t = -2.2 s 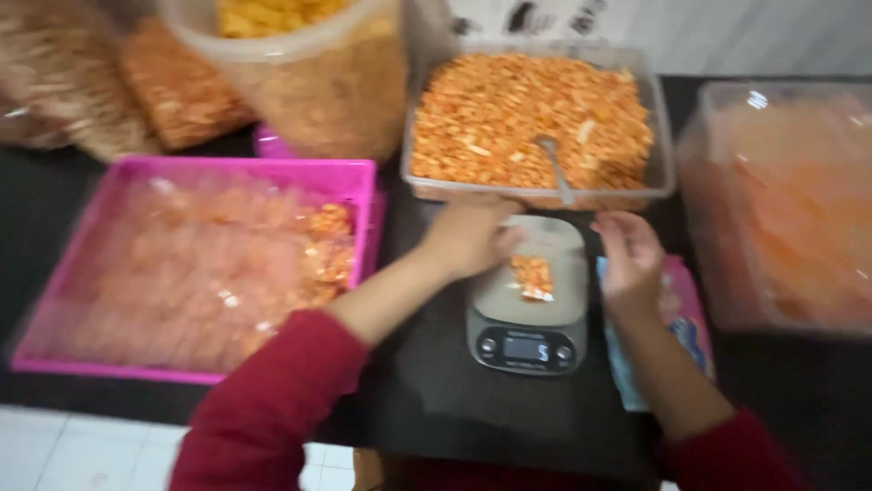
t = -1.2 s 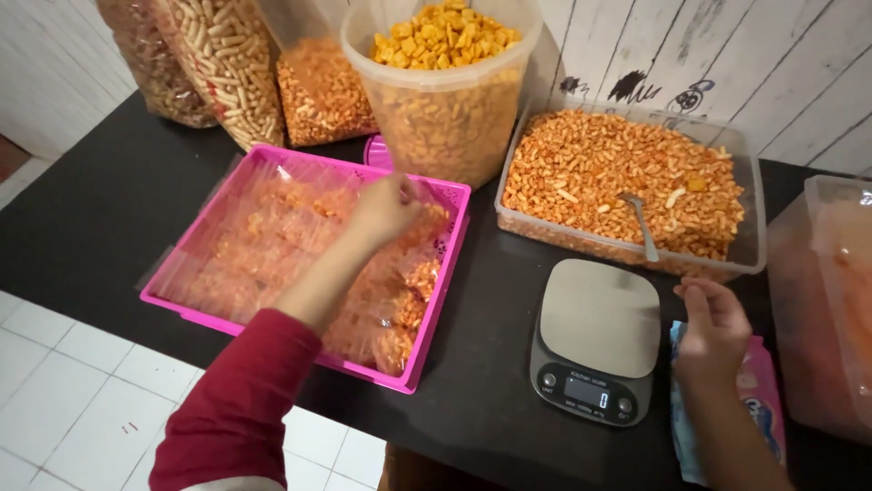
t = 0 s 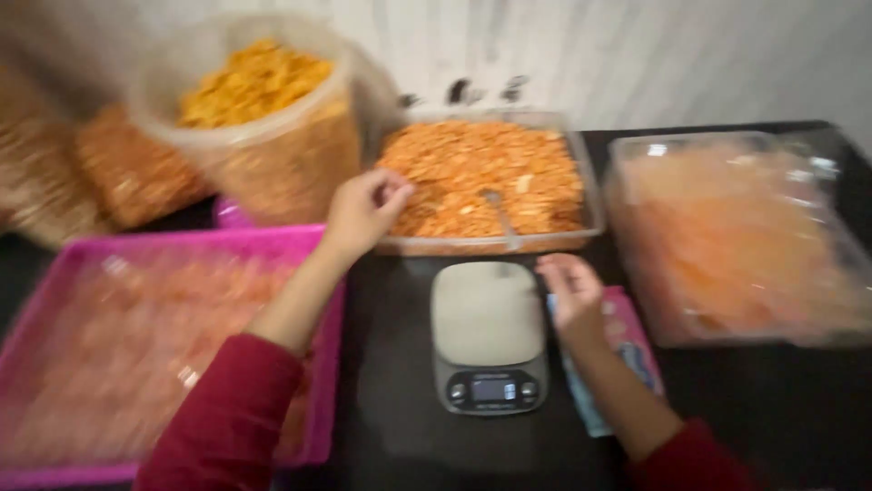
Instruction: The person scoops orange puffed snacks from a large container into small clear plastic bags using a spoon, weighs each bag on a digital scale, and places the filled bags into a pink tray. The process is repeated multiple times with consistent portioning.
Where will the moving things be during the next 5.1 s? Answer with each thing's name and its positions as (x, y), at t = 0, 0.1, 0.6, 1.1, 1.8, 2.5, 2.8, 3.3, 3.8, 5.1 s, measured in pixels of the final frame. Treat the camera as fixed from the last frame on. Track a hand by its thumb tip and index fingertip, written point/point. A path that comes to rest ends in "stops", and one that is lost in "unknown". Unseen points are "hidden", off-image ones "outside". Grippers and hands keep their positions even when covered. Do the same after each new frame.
right hand: (548, 265)/(544, 264) (543, 263)/(541, 259) (578, 274)/(572, 270) (753, 286)/(745, 260) (764, 261)/(748, 253) (747, 271)/(745, 257) (760, 264)/(750, 251) (769, 261)/(756, 255) (751, 271)/(750, 251) (754, 265)/(746, 257)

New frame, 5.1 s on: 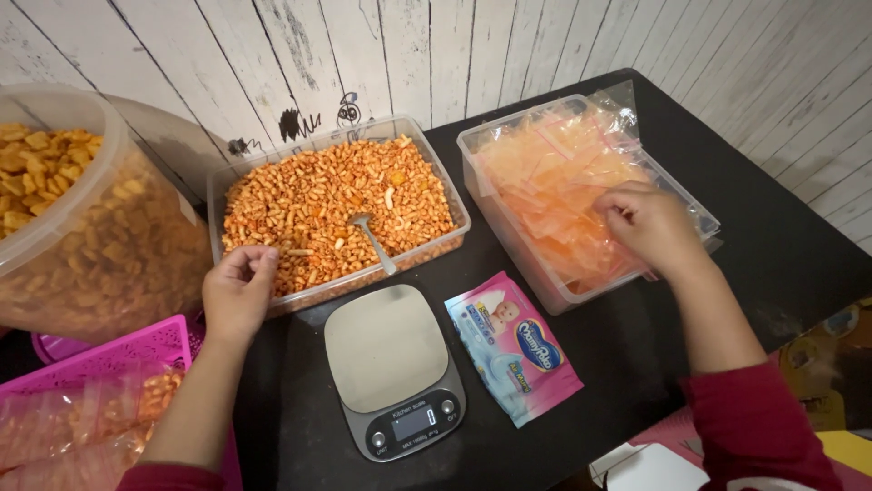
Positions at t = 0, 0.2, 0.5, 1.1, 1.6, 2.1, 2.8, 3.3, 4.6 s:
small clear zip bag for orange snacks: hidden hidden hidden (614, 183) (647, 168) (341, 232) (296, 193) (304, 200) (259, 203)
metal spoon: (373, 241) (373, 241) (373, 241) (373, 241) (373, 241) (373, 241) (373, 241) (373, 241) (375, 172)
left hand: (271, 253)/(273, 251) (270, 253)/(274, 251) (272, 253)/(274, 252) (270, 251)/(272, 249) (273, 250)/(275, 255) (333, 252)/(349, 245) (296, 199)/(290, 199) (320, 218)/(299, 194) (295, 201)/(260, 177)
right hand: (605, 215)/(597, 210) (594, 231)/(590, 209) (600, 224)/(593, 201) (594, 235)/(613, 154) (671, 157)/(689, 126) (371, 224)/(376, 216) (311, 186)/(306, 164) (314, 206)/(302, 195) (375, 159)/(372, 169)

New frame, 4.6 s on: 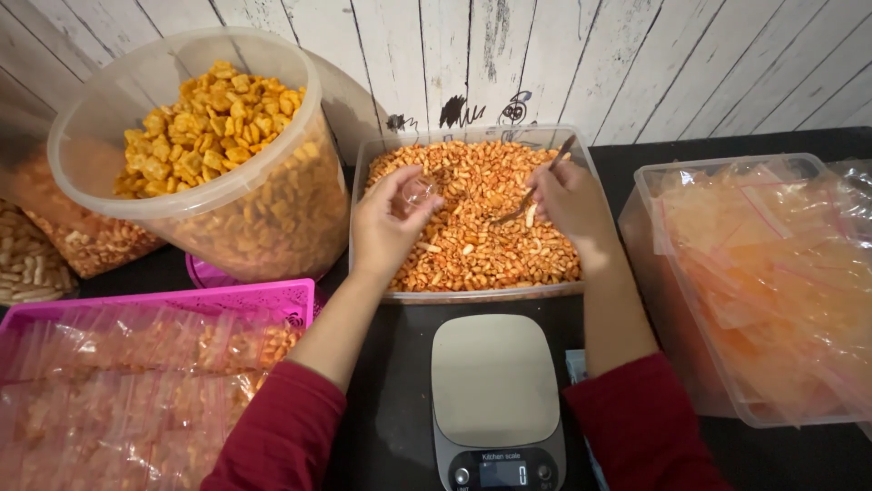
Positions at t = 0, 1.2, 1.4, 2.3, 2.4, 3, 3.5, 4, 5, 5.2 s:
metal spoon: (534, 191) (575, 216) (537, 225) (449, 232) (468, 215) (535, 182) (483, 201) (497, 182) (515, 165) (482, 175)
left hand: (448, 203)/(424, 171) (445, 203)/(423, 171) (447, 203)/(425, 173) (437, 195)/(413, 167) (437, 196)/(413, 169) (439, 198)/(414, 168) (441, 199)/(417, 170) (443, 200)/(419, 170) (452, 220)/(430, 179) (462, 222)/(435, 176)
right hand: (538, 177)/(529, 186) (573, 178)/(582, 201) (528, 199)/(531, 219) (447, 206)/(448, 221) (473, 188)/(473, 205) (550, 150)/(542, 176) (504, 175)/(499, 184) (521, 159)/(512, 167) (557, 144)/(540, 155) (511, 150)/(499, 162)

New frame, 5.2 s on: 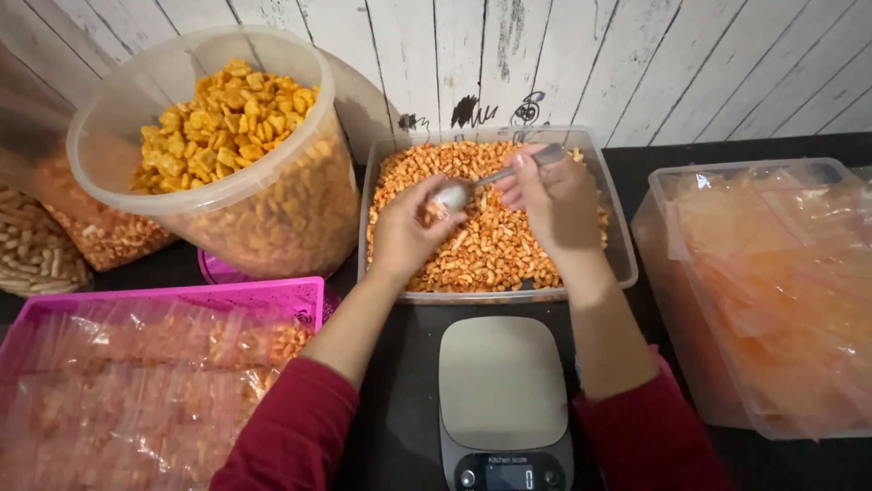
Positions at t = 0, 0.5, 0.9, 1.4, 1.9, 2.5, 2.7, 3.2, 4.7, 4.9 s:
small clear zip bag for orange snacks: (436, 209) (428, 200) (427, 199) (435, 211) (418, 198) (423, 197) (426, 200) (437, 210) (452, 229) (478, 285)
metal spoon: (493, 177) (495, 194) (508, 190) (488, 183) (504, 185) (509, 192) (529, 175) (485, 184) (499, 256) (510, 283)
left hand: (472, 223)/(446, 177) (459, 210)/(434, 170) (459, 211)/(433, 172) (470, 223)/(444, 176) (454, 206)/(427, 170) (456, 206)/(430, 169) (459, 209)/(432, 172) (467, 223)/(445, 175) (456, 193)/(451, 187) (494, 251)/(488, 235)
right hand: (523, 152)/(510, 163) (516, 178)/(507, 187) (541, 167)/(528, 178) (513, 161)/(504, 168) (527, 169)/(518, 174) (536, 171)/(522, 181) (562, 156)/(547, 165) (503, 175)/(492, 174) (491, 287)/(495, 251) (512, 277)/(511, 250)

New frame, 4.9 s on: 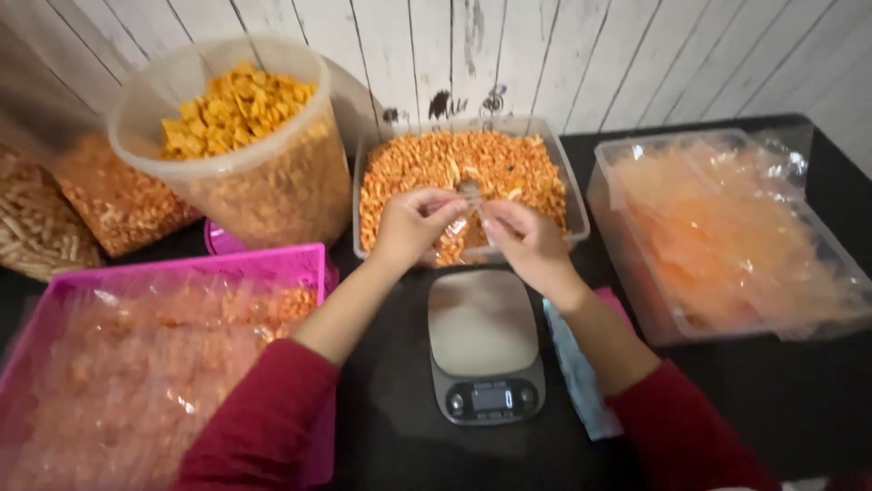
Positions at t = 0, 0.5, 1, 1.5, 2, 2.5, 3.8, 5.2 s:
small clear zip bag for orange snacks: (456, 232) (485, 328) (490, 324) (490, 324) (489, 327) (458, 222) (382, 176) (408, 185)
metal spoon: (471, 192) (471, 192) (471, 192) (471, 192) (471, 192) (471, 192) (475, 152) (446, 150)
left hand: (469, 207)/(463, 196) (453, 302)/(456, 296) (438, 274)/(440, 275) (438, 273)/(438, 275) (444, 282)/(448, 273) (457, 219)/(437, 222) (417, 175)/(387, 151) (442, 195)/(410, 156)
right hand: (484, 225)/(483, 207) (499, 295)/(494, 290) (558, 262)/(549, 259) (549, 264)/(541, 261) (507, 296)/(509, 294) (484, 210)/(479, 197) (483, 127)/(480, 141) (459, 134)/(451, 144)

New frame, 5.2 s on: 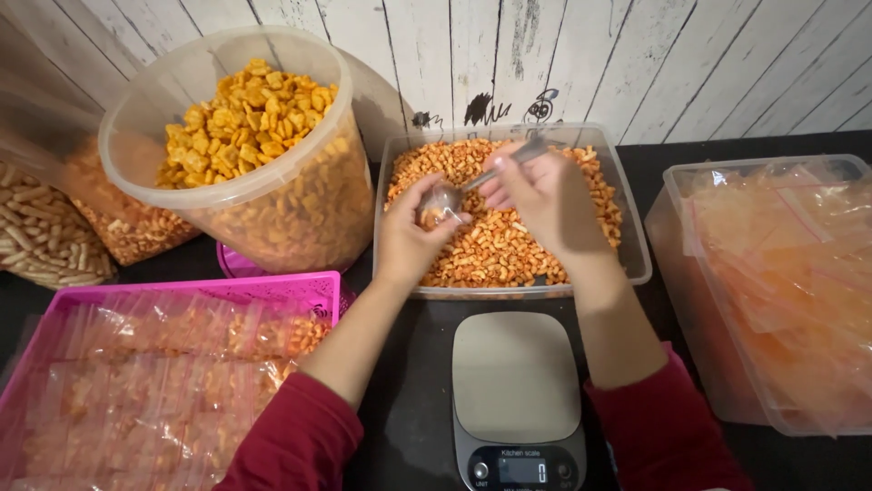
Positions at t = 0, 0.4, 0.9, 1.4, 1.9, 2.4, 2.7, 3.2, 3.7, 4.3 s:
small clear zip bag for orange snacks: (436, 211) (414, 202) (448, 228) (500, 323) (510, 391) (512, 389) (512, 389) (512, 393) (307, 326) (311, 335)
metal spoon: (484, 177) (526, 153) (480, 224) (502, 247) stops
left hand: (475, 221)/(440, 174) (449, 199)/(419, 169) (438, 187)/(453, 200) (503, 282)/(509, 275) (481, 341)/(481, 326) (475, 324)/(475, 319) (476, 326)/(475, 323) (499, 363)/(498, 353) (277, 301)/(278, 307) (312, 337)/(308, 344)
right hand: (501, 158)/(490, 167) (555, 128)/(541, 138) (485, 262)/(473, 241) (515, 295)/(516, 257) (546, 335)/(540, 319) (580, 314)/(571, 306) stops

